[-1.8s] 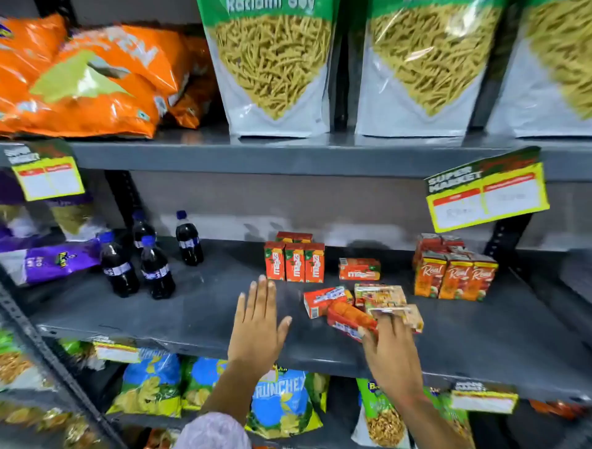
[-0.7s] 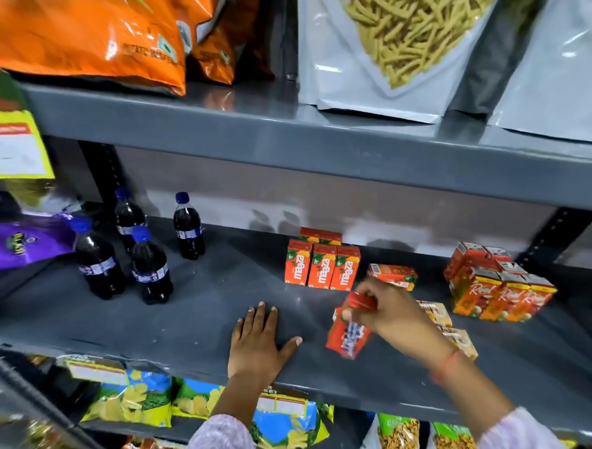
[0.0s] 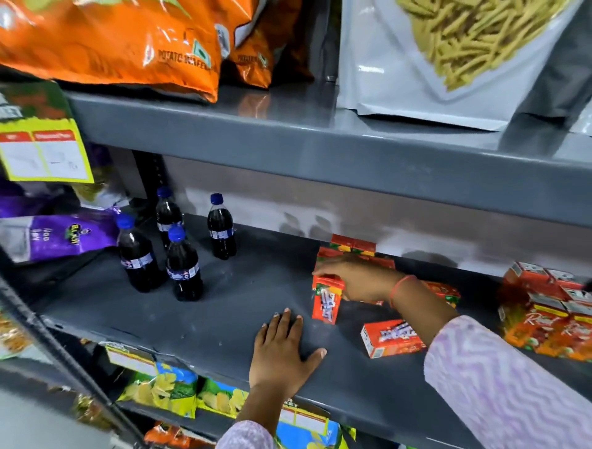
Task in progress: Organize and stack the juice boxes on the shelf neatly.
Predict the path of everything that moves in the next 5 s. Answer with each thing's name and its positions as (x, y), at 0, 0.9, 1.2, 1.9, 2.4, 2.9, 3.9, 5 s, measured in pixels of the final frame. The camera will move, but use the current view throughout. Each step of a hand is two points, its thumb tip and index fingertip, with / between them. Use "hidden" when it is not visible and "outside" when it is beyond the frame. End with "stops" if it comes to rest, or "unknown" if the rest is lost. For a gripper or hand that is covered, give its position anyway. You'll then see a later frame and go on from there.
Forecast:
red Maaza juice box: (392, 338) (392, 338) (393, 338) (365, 315) (361, 311) stops
red Maaza juice box: (440, 293) (440, 293) (440, 293) (440, 293) (440, 293) (440, 293) (436, 289) (399, 320)
left hand: (324, 344)/(298, 307) (326, 344)/(300, 307) (329, 351)/(300, 308) stops
right hand: (336, 287)/(312, 270) (329, 284)/(340, 276) (421, 348)/(406, 323) (386, 299)/(354, 284) (369, 295)/(352, 283) (372, 297)/(377, 282) (447, 295)/(450, 280) (391, 311)/(410, 297)

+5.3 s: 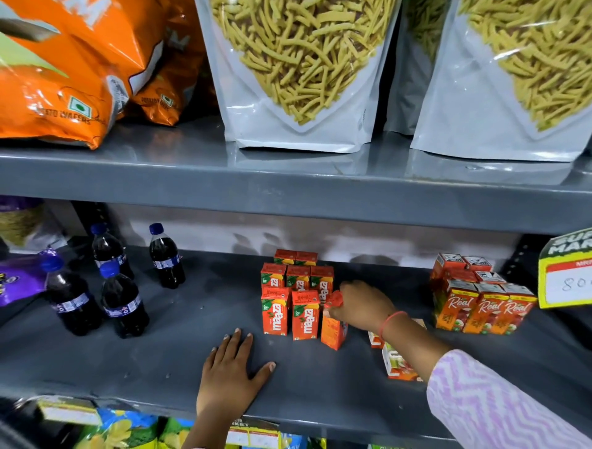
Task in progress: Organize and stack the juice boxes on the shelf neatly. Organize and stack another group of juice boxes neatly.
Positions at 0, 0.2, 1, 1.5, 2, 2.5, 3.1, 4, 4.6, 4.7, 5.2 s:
orange Real juice box: (401, 363) (401, 363) (401, 363) (415, 363) (495, 393) (546, 346) (549, 342) (525, 343) (520, 338) stops
left hand: (268, 365)/(247, 325) (272, 365)/(247, 326) (278, 363)/(246, 326) (295, 374)/(274, 366) (394, 391)/(369, 365) (406, 366)/(377, 336) stops
right hand: (327, 310)/(337, 307) (324, 314)/(323, 306) (342, 310)/(329, 285) (421, 358)/(414, 341) (489, 398)/(490, 371) (517, 330)/(476, 315) (517, 324)/(485, 305) (512, 355)/(499, 326) (509, 331)/(489, 311) (512, 321)/(480, 307) (519, 317)/(489, 305)

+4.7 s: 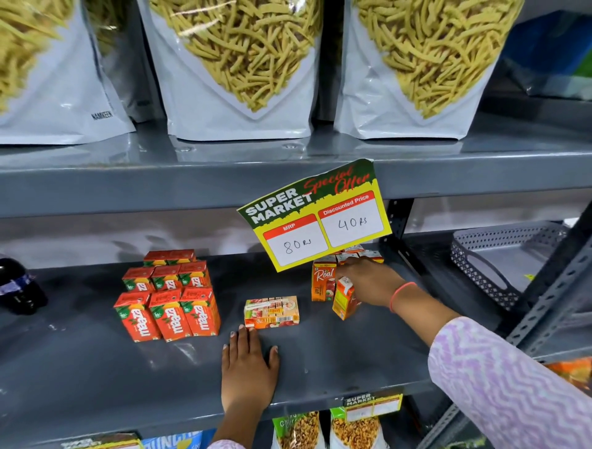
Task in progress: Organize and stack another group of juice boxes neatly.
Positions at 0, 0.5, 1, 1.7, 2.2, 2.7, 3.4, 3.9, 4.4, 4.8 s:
orange Real juice box: (271, 312) (271, 312) (272, 312) (325, 364) (395, 314) (382, 301) (379, 321) (388, 299) (381, 304) (381, 297)
left hand: (273, 342)/(249, 320) (273, 340)/(249, 319) (273, 341)/(248, 319) (257, 348)/(245, 322) (311, 332)/(298, 309) stops
right hand: (354, 283)/(333, 276) (358, 279)/(340, 273) (295, 307)/(286, 292) (351, 391)/(345, 367) (401, 300)/(405, 286) (378, 292)/(382, 271) (390, 320)/(385, 295) (400, 287)/(393, 290) (392, 289)/(376, 282) (392, 286)/(376, 273)

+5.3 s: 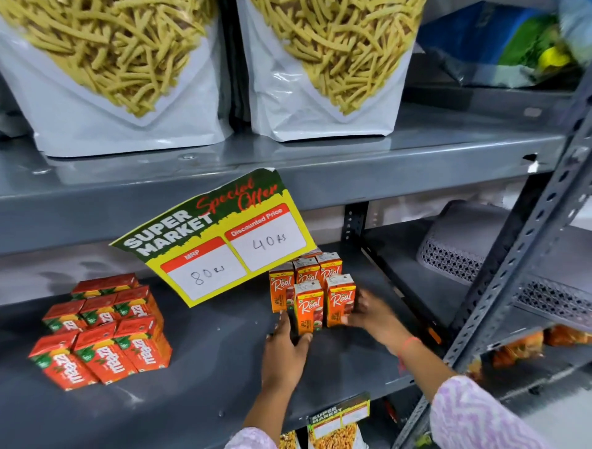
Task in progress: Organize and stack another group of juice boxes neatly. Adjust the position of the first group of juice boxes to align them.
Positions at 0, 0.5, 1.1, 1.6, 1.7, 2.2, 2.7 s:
red Maaza juice box: (63, 362) (63, 362) (63, 362) (63, 362) (63, 362) (64, 362) (42, 400)
red Maaza juice box: (105, 354) (105, 354) (105, 354) (105, 354) (105, 354) (101, 355) (85, 389)
red Maaza juice box: (143, 344) (143, 344) (143, 344) (143, 344) (143, 344) (145, 343) (134, 375)
orange Real juice box: (308, 307) (309, 304) (325, 332) (331, 330) stops
orange Real juice box: (339, 300) (335, 300) (354, 324) (360, 320) stops
left hand: (310, 332)/(287, 310) (312, 319)/(301, 309) (327, 351)/(296, 329) (93, 387)/(12, 409) (81, 395)/(5, 403) (102, 374)/(71, 369) (81, 411)/(49, 416)
right hand: (338, 324)/(339, 292) (330, 320)/(336, 311) (352, 354)/(359, 325) (232, 389)/(234, 356) (189, 395)/(207, 354) (125, 366)/(148, 343) (108, 402)/(138, 384)

